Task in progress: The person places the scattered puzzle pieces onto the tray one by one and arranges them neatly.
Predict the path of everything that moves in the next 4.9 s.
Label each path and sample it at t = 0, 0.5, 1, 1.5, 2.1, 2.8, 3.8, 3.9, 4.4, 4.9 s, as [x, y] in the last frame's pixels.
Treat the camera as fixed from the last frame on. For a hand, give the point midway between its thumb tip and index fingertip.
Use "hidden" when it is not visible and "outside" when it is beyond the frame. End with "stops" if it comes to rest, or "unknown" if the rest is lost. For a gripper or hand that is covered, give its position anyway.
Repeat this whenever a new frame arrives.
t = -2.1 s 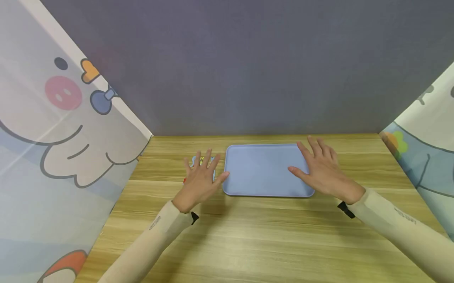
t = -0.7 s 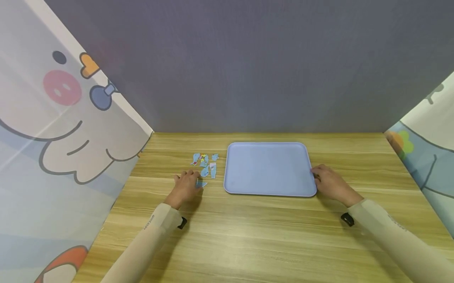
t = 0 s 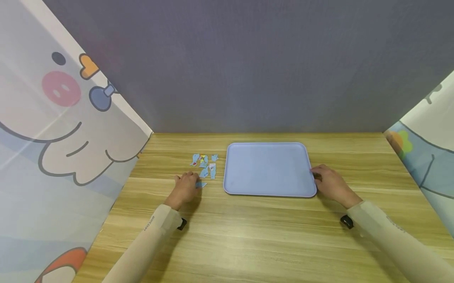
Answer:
light blue triangular puzzle piece: [201, 185] [203, 184] [206, 179] [219, 170] [231, 165] [235, 158] [239, 157] stops
left hand: [198, 188] [200, 188] [206, 183] [216, 174] [227, 167] [233, 159] stops

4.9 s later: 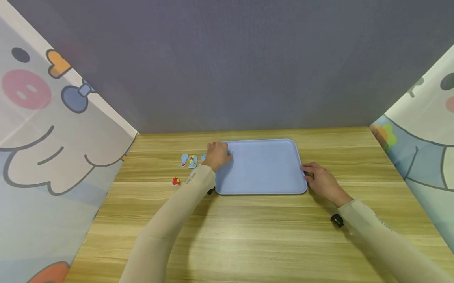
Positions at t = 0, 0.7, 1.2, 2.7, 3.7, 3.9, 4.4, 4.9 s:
left hand: [226, 156] [213, 155] [208, 155] [202, 175] [205, 173] [206, 177] [207, 178] [207, 174]

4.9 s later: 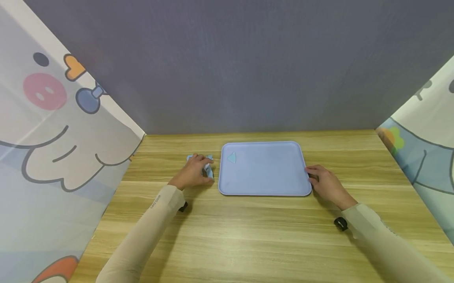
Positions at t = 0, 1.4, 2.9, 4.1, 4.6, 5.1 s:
long blue and white puzzle piece: [209, 171] [234, 160] [242, 158] stops
left hand: [211, 174] [236, 163] [244, 163] [212, 161] [199, 165] [187, 174]

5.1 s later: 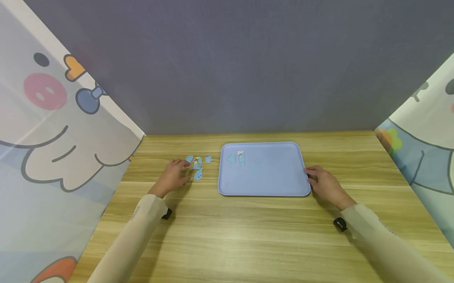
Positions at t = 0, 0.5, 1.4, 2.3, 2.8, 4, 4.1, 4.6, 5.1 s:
red and yellow puzzle piece: [183, 182] [183, 182] [181, 181] [186, 177] [195, 170] [226, 156] [228, 156] [235, 153] [243, 153]
left hand: [187, 173] [179, 182] [179, 184] [184, 180] [195, 175] [226, 159] [228, 158] [236, 156] [245, 156]

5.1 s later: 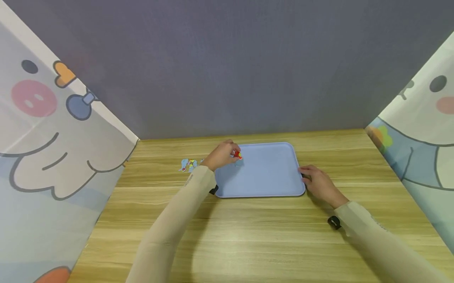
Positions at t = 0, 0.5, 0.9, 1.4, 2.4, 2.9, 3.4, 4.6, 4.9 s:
red and yellow puzzle piece: [238, 155] [244, 157] stops
left hand: [239, 158] [245, 159] [247, 161] [246, 160] [222, 157] [205, 162] [196, 171] [194, 175] [195, 178]

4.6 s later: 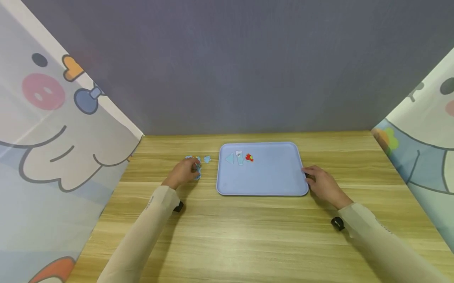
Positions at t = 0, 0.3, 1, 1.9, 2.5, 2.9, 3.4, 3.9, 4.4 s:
rounded blue puzzle piece: [198, 176] [198, 176] [199, 178] [201, 176] [204, 172] [211, 167] [221, 162] [232, 156] [242, 158]
left hand: [197, 172] [199, 175] [200, 182] [202, 179] [205, 176] [211, 170] [222, 164] [233, 160] [245, 161]

